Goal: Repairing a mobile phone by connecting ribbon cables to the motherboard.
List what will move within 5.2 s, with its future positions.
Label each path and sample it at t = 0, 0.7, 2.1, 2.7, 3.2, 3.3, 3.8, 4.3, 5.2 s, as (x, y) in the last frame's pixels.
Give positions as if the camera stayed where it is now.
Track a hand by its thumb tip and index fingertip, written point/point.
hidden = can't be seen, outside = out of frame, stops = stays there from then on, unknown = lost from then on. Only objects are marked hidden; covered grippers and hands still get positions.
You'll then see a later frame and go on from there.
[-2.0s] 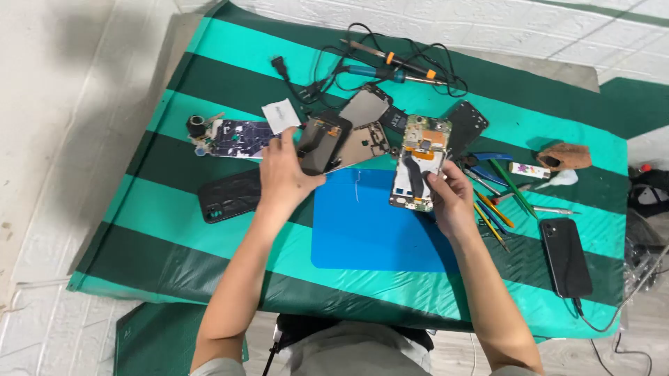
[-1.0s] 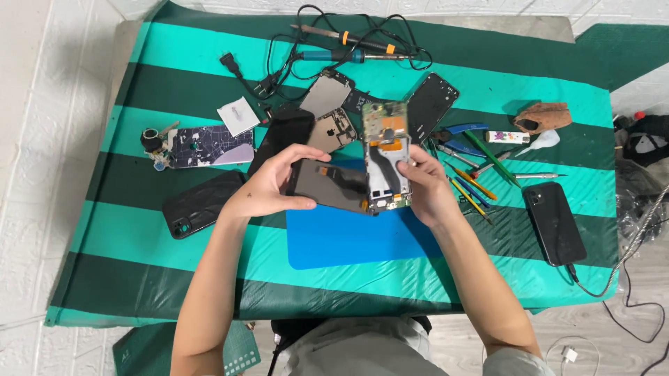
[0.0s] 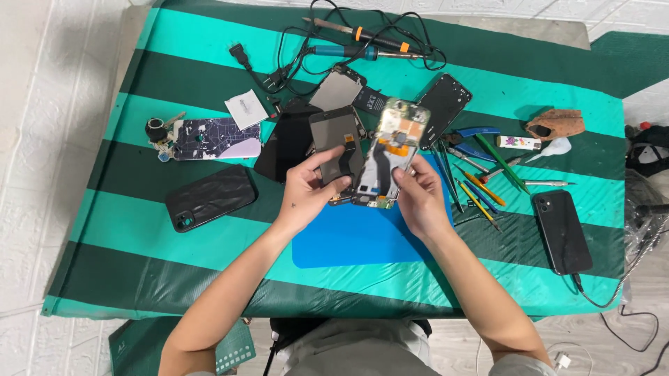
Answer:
opened phone with exposed motherboard: (391, 154) (403, 145) (391, 152) (391, 149) (369, 157) (369, 158) (358, 169) stops
phone display panel with ribbon cable: (337, 153) (341, 162) (349, 178) (355, 184) (348, 186) (348, 186) (335, 173) hidden hidden
left hand: (347, 186)/(339, 153) (350, 182)/(348, 175) (354, 188)/(357, 194) (349, 190)/(362, 192) (359, 188)/(361, 178) (358, 187)/(359, 175) (351, 172)/(341, 130) (346, 168)/(335, 130) (338, 187)/(336, 119)
right hand: (395, 169)/(394, 153) (407, 160)/(407, 144) (390, 169)/(394, 154) (388, 167)/(391, 154) (374, 181)/(383, 156) (374, 181)/(380, 159) (374, 182)/(374, 159) (368, 189)/(366, 164) (369, 186)/(381, 147)

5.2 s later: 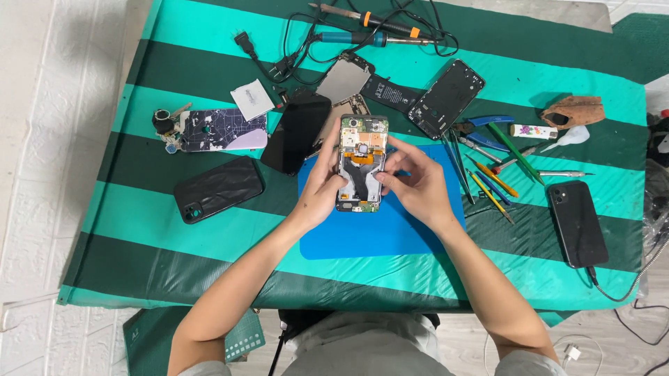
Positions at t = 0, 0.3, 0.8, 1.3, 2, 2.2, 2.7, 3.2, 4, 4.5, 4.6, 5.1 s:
opened phone with exposed motherboard: (362, 164) (363, 162) (372, 158) (376, 157) (371, 154) (370, 156) (349, 169) (343, 173) (347, 172) stops
left hand: (345, 179)/(344, 108) (345, 177)/(347, 108) (349, 177)/(351, 132) (350, 169)/(362, 147) (344, 167)/(353, 159) (355, 172)/(359, 151) (372, 176)/(336, 137) (371, 187)/(333, 143) (361, 183)/(342, 161) (352, 173)/(352, 178) (351, 168)/(352, 173) (350, 169)/(330, 145)
right hand: (377, 177)/(389, 137) (380, 174)/(390, 136) (387, 167)/(390, 147) (395, 162)/(397, 154) (389, 166)/(388, 159) (387, 170)/(385, 163) (366, 183)/(364, 175) (365, 186)/(364, 179) (365, 185)/(364, 177) stops

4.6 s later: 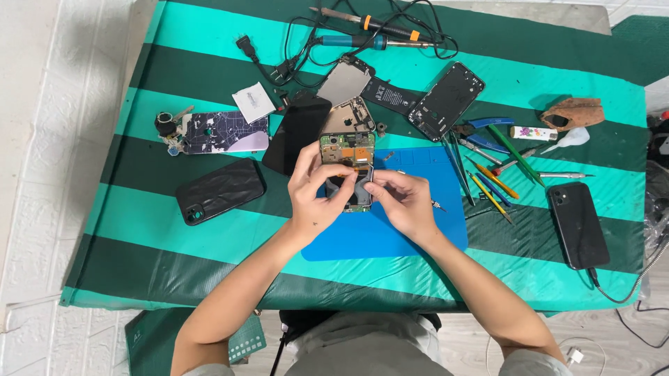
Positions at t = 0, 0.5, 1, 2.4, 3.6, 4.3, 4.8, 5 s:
opened phone with exposed motherboard: (347, 171) (348, 171) (357, 177) (361, 184) (358, 184) (355, 184) stops
left hand: (351, 170)/(352, 175) (350, 171)/(330, 147) (360, 176)/(343, 146) (364, 185)/(348, 147) (362, 184)/(346, 146) (360, 186)/(343, 148) stops

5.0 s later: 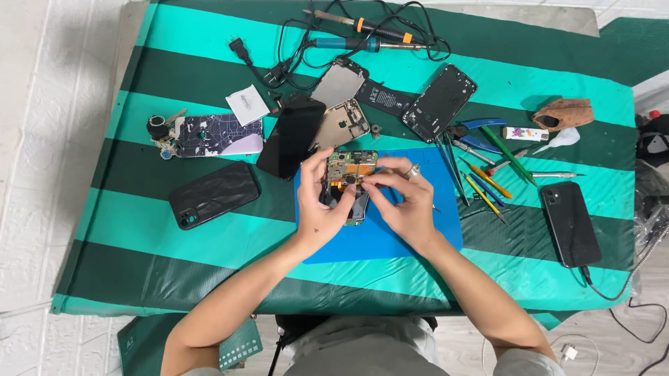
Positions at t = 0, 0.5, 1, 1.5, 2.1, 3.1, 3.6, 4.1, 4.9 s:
opened phone with exposed motherboard: (348, 185) (349, 185) (352, 186) (351, 186) (353, 187) (356, 188) (358, 186) (365, 172) (354, 184)
left hand: (353, 187)/(335, 152) (354, 188)/(334, 154) (355, 190)/(337, 159) (355, 190)/(335, 157) (353, 191)/(337, 159) (357, 194)/(342, 163) (358, 194)/(345, 154) (360, 181)/(355, 149) (365, 185)/(355, 161)
right hand: (367, 181)/(366, 178) (364, 184)/(367, 179) (363, 187)/(379, 172) (363, 189)/(370, 171) (367, 186)/(375, 177) (359, 186)/(374, 175) (371, 180)/(377, 169) (381, 168)/(391, 156) (388, 168)/(379, 161)

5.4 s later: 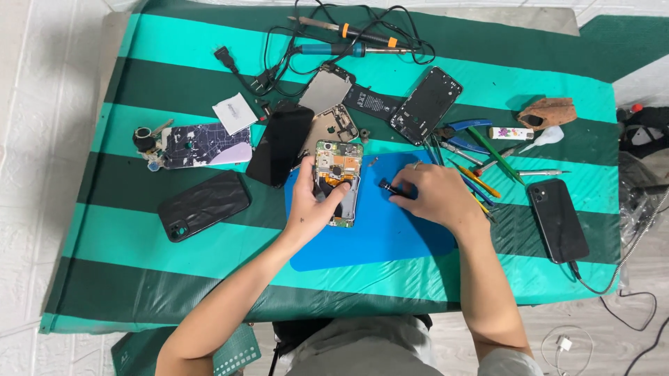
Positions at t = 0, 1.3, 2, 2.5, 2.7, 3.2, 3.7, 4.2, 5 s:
black precision screwdriver: (400, 192) hidden (389, 161) stops
left hand: (350, 184)/(332, 156) (351, 179)/(327, 150) (351, 192)/(330, 160) (346, 188)/(325, 170) (347, 190)/(326, 172) (340, 190)/(325, 177) (346, 191)/(323, 173) (348, 192)/(323, 174) (341, 186)/(317, 173)
right hand: (395, 197)/(396, 190) (380, 172)/(378, 166) (358, 179)/(360, 178) (348, 189)/(352, 186) (350, 187)/(354, 188) (354, 188)/(356, 192) (350, 190)/(354, 193) (348, 192)/(352, 193) (349, 192)/(350, 186)

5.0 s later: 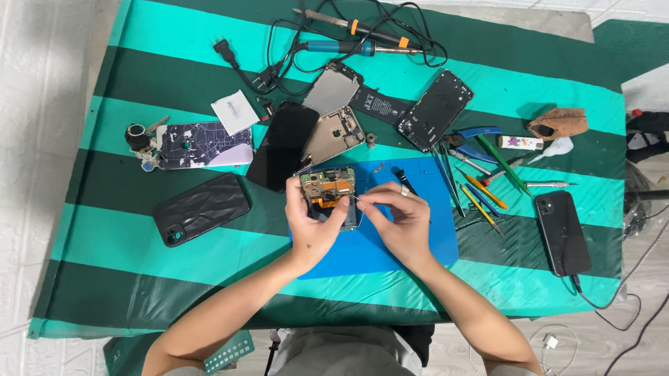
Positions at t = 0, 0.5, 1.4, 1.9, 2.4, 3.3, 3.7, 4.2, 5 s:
right hand: (355, 203)/(358, 198) (357, 205)/(379, 191) (355, 207)/(378, 196) (353, 207)/(371, 193) (352, 204)/(362, 196) (355, 200)/(372, 193) (356, 198)/(374, 193) (355, 203)/(371, 194) (349, 202)/(355, 201)

